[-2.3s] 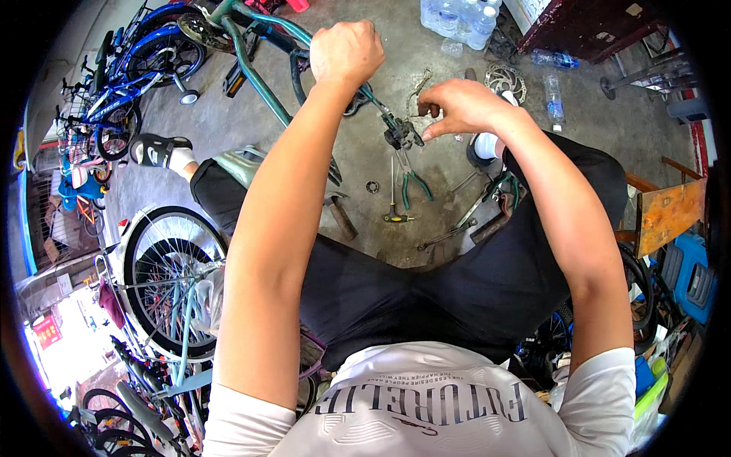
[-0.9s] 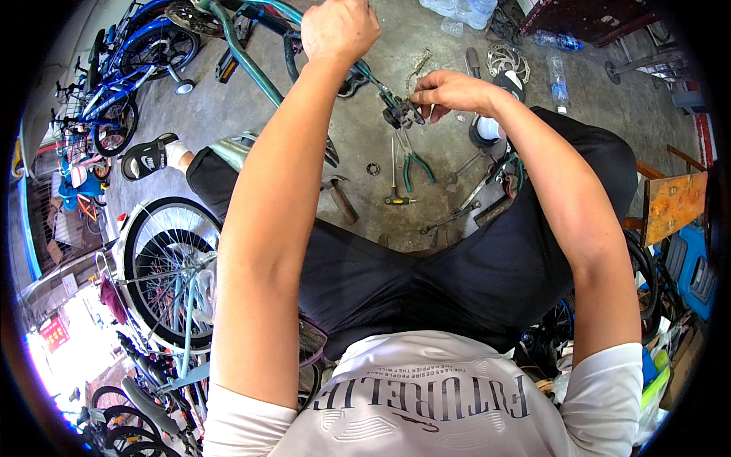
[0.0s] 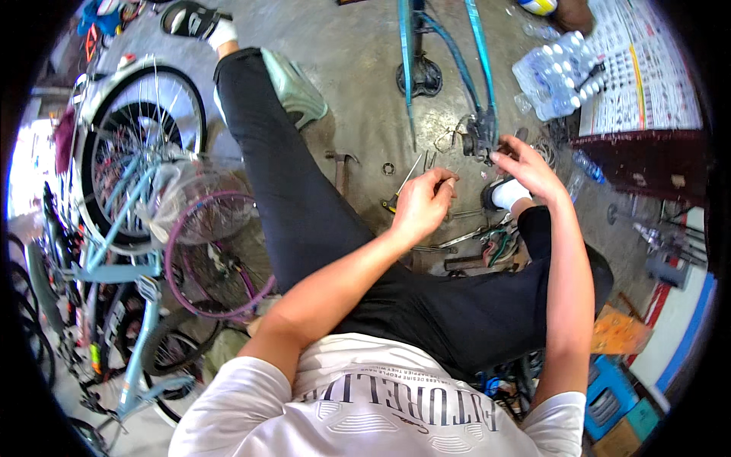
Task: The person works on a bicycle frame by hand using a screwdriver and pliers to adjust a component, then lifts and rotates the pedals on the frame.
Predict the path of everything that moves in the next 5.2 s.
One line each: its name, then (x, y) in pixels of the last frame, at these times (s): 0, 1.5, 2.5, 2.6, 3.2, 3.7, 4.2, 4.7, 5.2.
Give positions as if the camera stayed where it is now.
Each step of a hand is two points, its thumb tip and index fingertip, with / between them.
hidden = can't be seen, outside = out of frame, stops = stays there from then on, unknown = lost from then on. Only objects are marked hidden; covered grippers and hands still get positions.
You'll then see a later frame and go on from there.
teal bicycle frame: (440, 34) (452, 31) (459, 39) stops
left hand: (454, 182)/(454, 179) (457, 167)/(457, 173) (452, 167)/(451, 171) (450, 166)/(449, 170) (448, 169)/(447, 174) (444, 160)/(448, 167) (445, 160)/(446, 167) (444, 164)/(446, 169) (439, 164)/(441, 170)
right hand: (494, 154)/(494, 142) (505, 164)/(508, 152) (502, 165)/(505, 160) (501, 167)/(509, 159) (500, 165)/(508, 154) (501, 166)/(503, 148) (500, 169)/(505, 147) (495, 166)/(497, 150) (492, 165)/(508, 162)

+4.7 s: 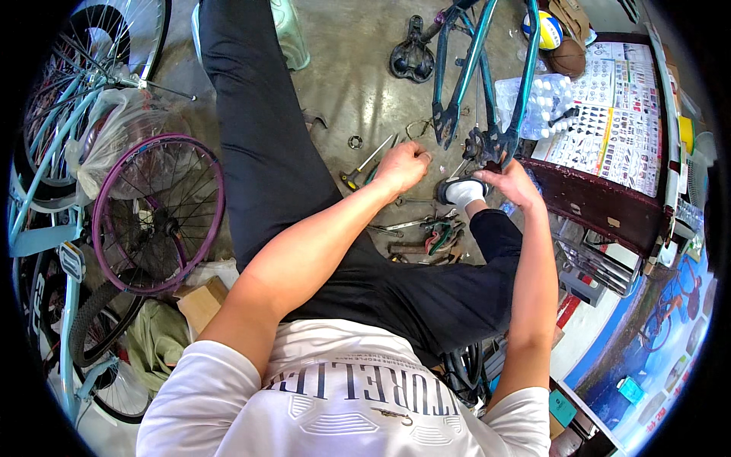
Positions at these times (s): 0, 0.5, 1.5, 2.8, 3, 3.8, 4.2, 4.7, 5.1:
teal bicycle frame: (482, 48) (481, 47) (510, 21) (504, 7) (505, 4) (510, 3) stops
black bicycle pedal: hidden hidden (625, 0) (625, 0) (625, 0) (607, 22) (551, 58) (524, 55) (507, 50)
left hand: (427, 156)/(425, 160) (423, 155)/(420, 160) (414, 67)/(409, 72) (450, 49)/(431, 50) (446, 51)/(429, 52) (447, 53)/(431, 52) (444, 48)/(430, 52) (441, 44)/(425, 46) (440, 43)/(427, 47)
right hand: (478, 173)/(481, 158) (470, 168)/(484, 170) (517, 110)/(515, 97) (547, 90)/(545, 78) (589, 45)/(594, 38) (615, 30)/(620, 22) (562, 60)/(569, 53) (539, 57)/(548, 52) (528, 53)/(537, 48)

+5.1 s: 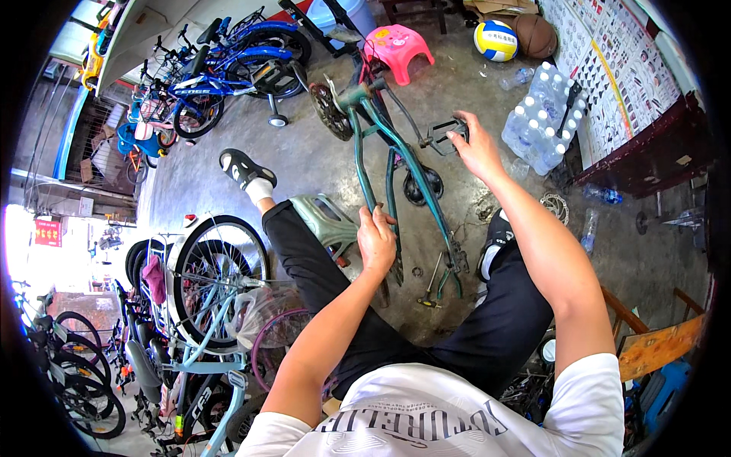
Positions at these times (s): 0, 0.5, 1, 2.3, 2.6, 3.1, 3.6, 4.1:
black bicycle pedal: (449, 136) (453, 132) (449, 98) (450, 69) (450, 69) (450, 69) (450, 69) (466, 132)
left hand: (377, 208)/(380, 210) (382, 208)/(383, 212) (383, 209)/(384, 212) (383, 208)/(386, 209) (388, 207)/(387, 213) (344, 203)/(330, 204) (383, 216)/(366, 209) (380, 237)/(371, 229)
right hand: (450, 133)/(458, 115) (453, 128)/(457, 114) (456, 92)/(458, 73) (495, 160)/(505, 157) (491, 157)/(501, 154) (488, 118)/(491, 99) (429, 138)/(426, 91) (460, 146)/(445, 112)

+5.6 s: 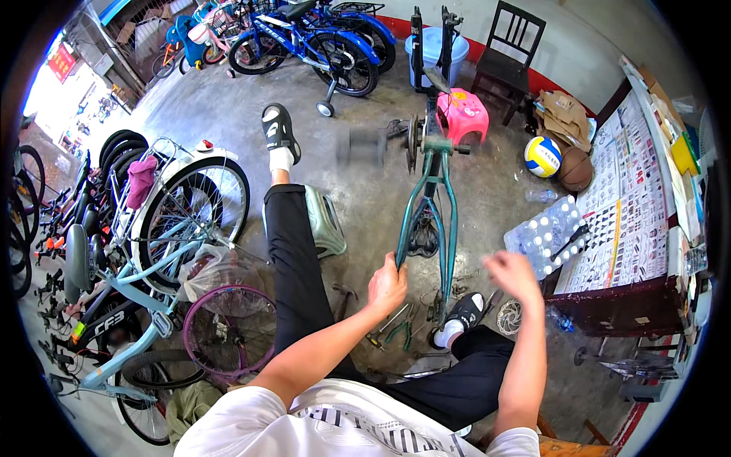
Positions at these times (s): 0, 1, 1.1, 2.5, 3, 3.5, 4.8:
black bicycle pedal: (361, 146) (361, 146) (361, 146) (361, 146) (328, 109) (343, 87) (343, 87)
left hand: (403, 265)/(392, 256) (402, 265)/(394, 253) (402, 265)/(394, 253) (410, 262)/(396, 252) (351, 104)/(323, 90) (359, 257)/(338, 244) (420, 181)/(373, 130)
right hand: (487, 258)/(491, 268) (438, 271)/(446, 284) (438, 271)/(445, 284) (440, 259)/(441, 268) stops

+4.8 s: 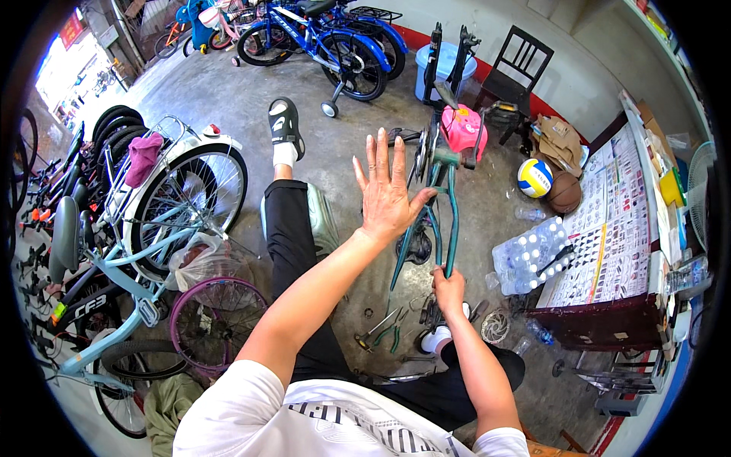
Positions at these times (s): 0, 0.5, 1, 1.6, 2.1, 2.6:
black bicycle pedal: (397, 96) (397, 96) (397, 96) (392, 143) (386, 207) (381, 207)
left hand: (434, 191)/(398, 138) (437, 190)/(405, 137) (429, 180)/(394, 130) (386, 162)/(375, 115) (379, 217)/(371, 203) (378, 216)/(371, 201)
right hand: (435, 268)/(435, 273) (436, 267)/(435, 274) (436, 267)/(435, 274) (451, 247)/(465, 242) (447, 223)/(463, 212) (445, 220)/(462, 206)

